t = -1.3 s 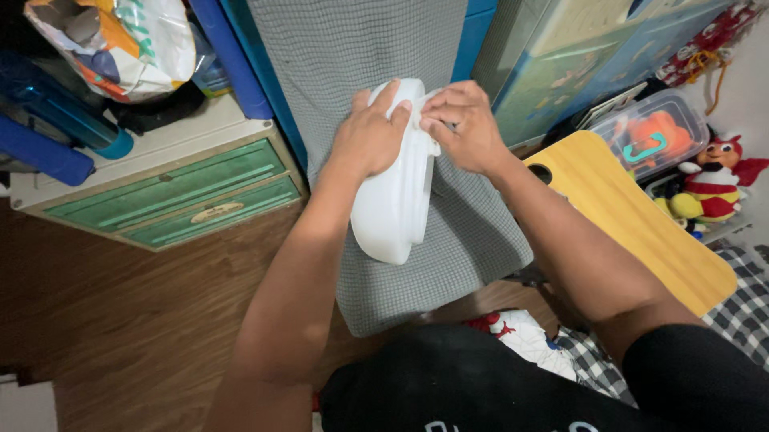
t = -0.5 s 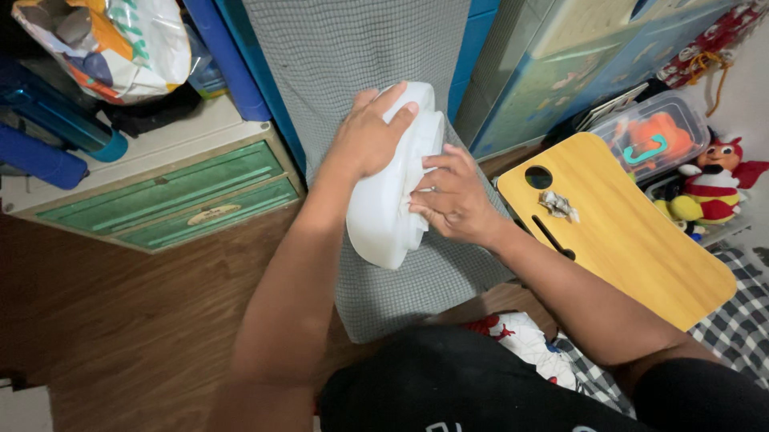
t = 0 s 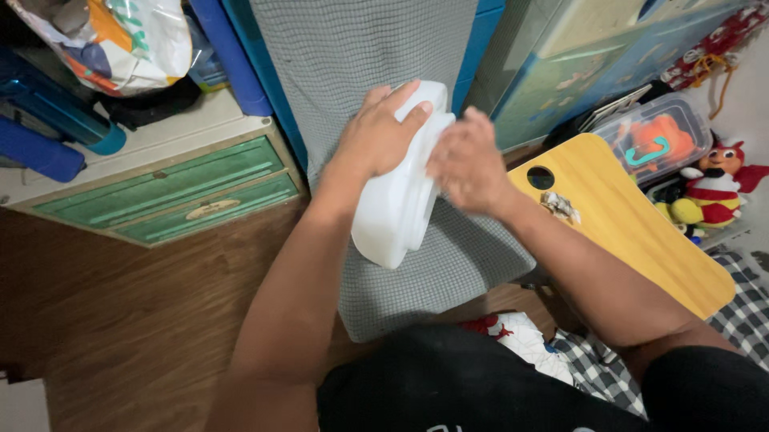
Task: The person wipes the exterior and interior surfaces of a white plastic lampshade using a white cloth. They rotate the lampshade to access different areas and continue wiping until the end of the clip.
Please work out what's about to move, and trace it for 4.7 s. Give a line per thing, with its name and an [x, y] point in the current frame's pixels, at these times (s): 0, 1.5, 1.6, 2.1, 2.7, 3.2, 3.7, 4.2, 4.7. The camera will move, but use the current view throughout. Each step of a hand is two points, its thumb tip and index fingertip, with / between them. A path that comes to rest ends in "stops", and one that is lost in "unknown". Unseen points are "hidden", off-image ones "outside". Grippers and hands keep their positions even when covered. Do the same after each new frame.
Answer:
small white cloth: hidden hidden [435, 138] [437, 169] [424, 177] [442, 166] [454, 145] [445, 150] [442, 160]
left hand: [423, 107]/[411, 83] [429, 95]/[416, 72] [425, 98]/[413, 77] [413, 127]/[406, 96] [396, 144]/[399, 112] [398, 147]/[401, 117] [403, 148]/[410, 115] stops
right hand: [432, 176]/[427, 171] [435, 179]/[429, 175] [441, 155]/[437, 151] [437, 154]/[435, 149] [430, 167]/[424, 161] [458, 150]/[438, 138] [454, 149]/[448, 135] [444, 158]/[448, 149] [450, 165]/[448, 154]

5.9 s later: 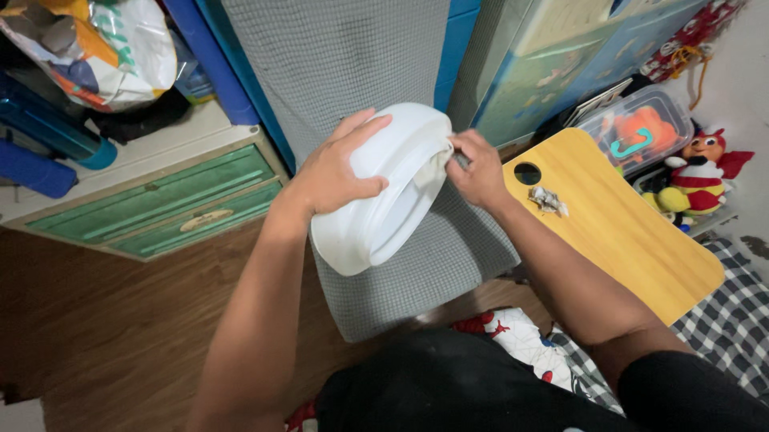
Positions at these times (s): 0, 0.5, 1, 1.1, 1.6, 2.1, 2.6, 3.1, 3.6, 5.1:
white plastic lampshade: [382, 188] [381, 191] [407, 176] [412, 182] [410, 186] [408, 187] [411, 187] [406, 187] [407, 187] [411, 192]
small white cloth: [435, 164] [439, 152] [443, 132] [438, 152] [397, 186] [477, 157] [396, 193] [462, 167] [398, 188] [469, 163]
left hand: [383, 188]/[388, 119] [383, 192]/[386, 119] [365, 203]/[352, 122] [376, 205]/[363, 131] [388, 182]/[381, 111] [395, 180]/[379, 117] [392, 188]/[381, 120] [385, 187]/[372, 122] [389, 185]/[376, 121] [401, 191]/[386, 123]
right hand: [443, 160]/[441, 138] [432, 161]/[433, 144] [453, 148]/[453, 140] [452, 153]/[449, 147] [414, 190]/[407, 178] [468, 163]/[472, 146] [409, 195]/[401, 190] [470, 169]/[478, 156] [412, 190]/[400, 180] [470, 167]/[478, 151]

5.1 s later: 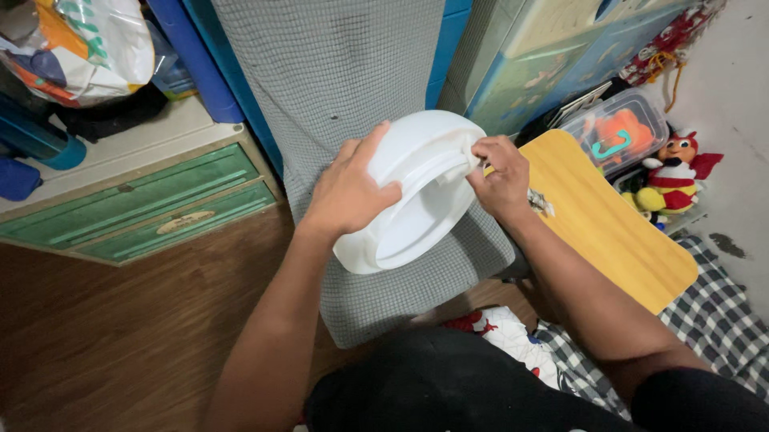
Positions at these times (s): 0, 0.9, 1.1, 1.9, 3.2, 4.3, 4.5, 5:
small white cloth: [463, 162] [457, 166] [470, 169] [446, 151] [438, 123] [391, 145] [379, 157] [410, 133]
left hand: [397, 190]/[382, 120] [391, 195]/[377, 125] [388, 196]/[376, 126] [385, 193]/[369, 127] [385, 191]/[364, 125] [379, 193]/[364, 127] [381, 191]/[366, 128] [387, 185]/[372, 122]
right hand: [464, 165]/[472, 150] [451, 175]/[460, 155] [465, 179]/[479, 159] [449, 173]/[453, 152] [451, 136]/[445, 126] [403, 160]/[403, 150] [395, 172]/[392, 161] [416, 146]/[418, 135]

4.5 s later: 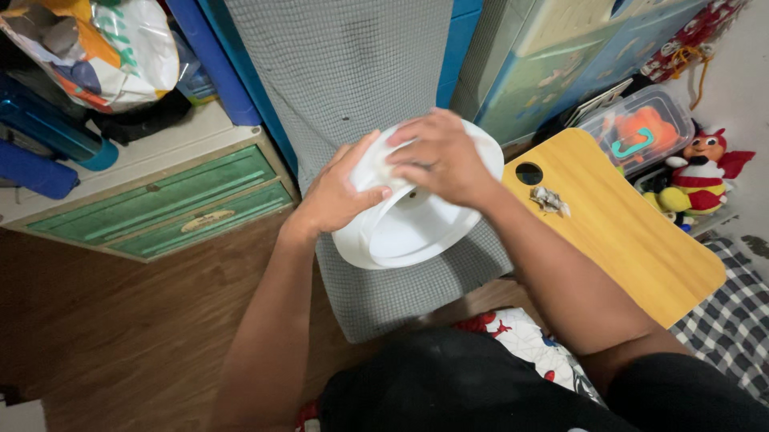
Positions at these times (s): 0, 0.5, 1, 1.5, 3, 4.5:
white plastic lampshade: [415, 194] [410, 193] [411, 189] [409, 183] [404, 187] [399, 186]
small white cloth: [387, 160] [418, 136] [467, 135] [481, 135] [443, 160] [434, 174]
left hand: [389, 193]/[374, 131] [395, 187]/[380, 125] [384, 191]/[374, 128] [369, 196]/[353, 138] [398, 159]/[389, 118] [379, 159]/[368, 122]
right hand: [403, 173]/[399, 163] [424, 148]/[425, 137] [466, 146]/[470, 130] [477, 145]/[469, 121] [448, 168]/[444, 156] [429, 182]/[434, 162]

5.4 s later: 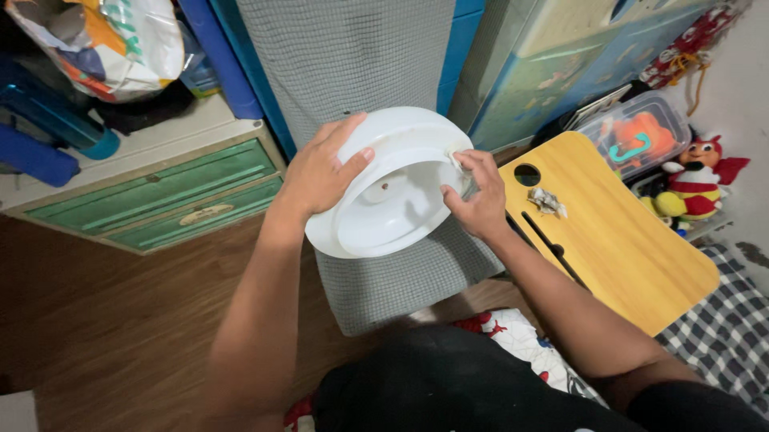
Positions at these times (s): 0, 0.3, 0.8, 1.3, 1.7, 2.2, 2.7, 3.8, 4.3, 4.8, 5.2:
white plastic lampshade: [389, 182] [391, 183] [387, 183] [380, 185] [383, 187] [410, 171] [412, 175] [403, 180] [388, 181] stops
small white cloth: [459, 166] [403, 174] [458, 174] [359, 170] [455, 170] [467, 160] [453, 163] [387, 178] [457, 168] [403, 162] [457, 155]
left hand: [371, 151]/[362, 112] [372, 155]/[362, 117] [361, 158]/[350, 119] [355, 168]/[339, 119] [354, 178]/[337, 128] [360, 200]/[329, 149] [408, 160]/[393, 107] [383, 170]/[368, 120] [357, 170]/[339, 121] [364, 164]/[345, 117] [373, 159]/[353, 113]
right hand: [445, 188]/[457, 155] [403, 197]/[407, 160] [441, 197]/[457, 162] [371, 203]/[367, 165] [442, 170]/[454, 162] [461, 161]/[466, 158] [444, 173]/[453, 157] [409, 193]/[394, 180] [458, 176]/[459, 169] [416, 174]/[412, 163] [455, 170]/[457, 163]

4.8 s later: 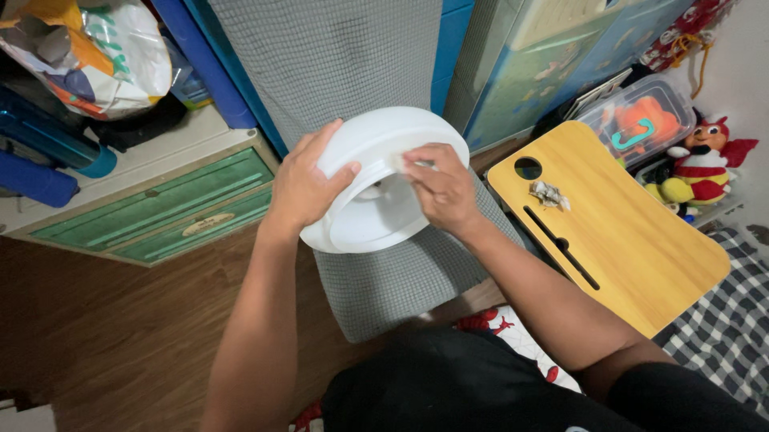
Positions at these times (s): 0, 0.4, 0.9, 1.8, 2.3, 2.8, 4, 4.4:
small white cloth: [399, 163] [455, 153] [387, 172] [458, 179] [447, 147] [448, 149] [403, 148] [457, 170]
left hand: [359, 167]/[338, 120] [368, 162]/[346, 116] [374, 175]/[351, 120] [361, 165]/[337, 116] [365, 166]/[339, 118] [366, 169]/[340, 119] [366, 165]/[342, 116] [352, 168]/[328, 119]
right hand: [413, 175]/[408, 164] [453, 169]/[456, 162] [409, 184]/[405, 173] [457, 173]/[455, 170] [445, 162]/[447, 155] [450, 161]/[449, 153] [423, 165]/[418, 151] [446, 173]/[453, 166]

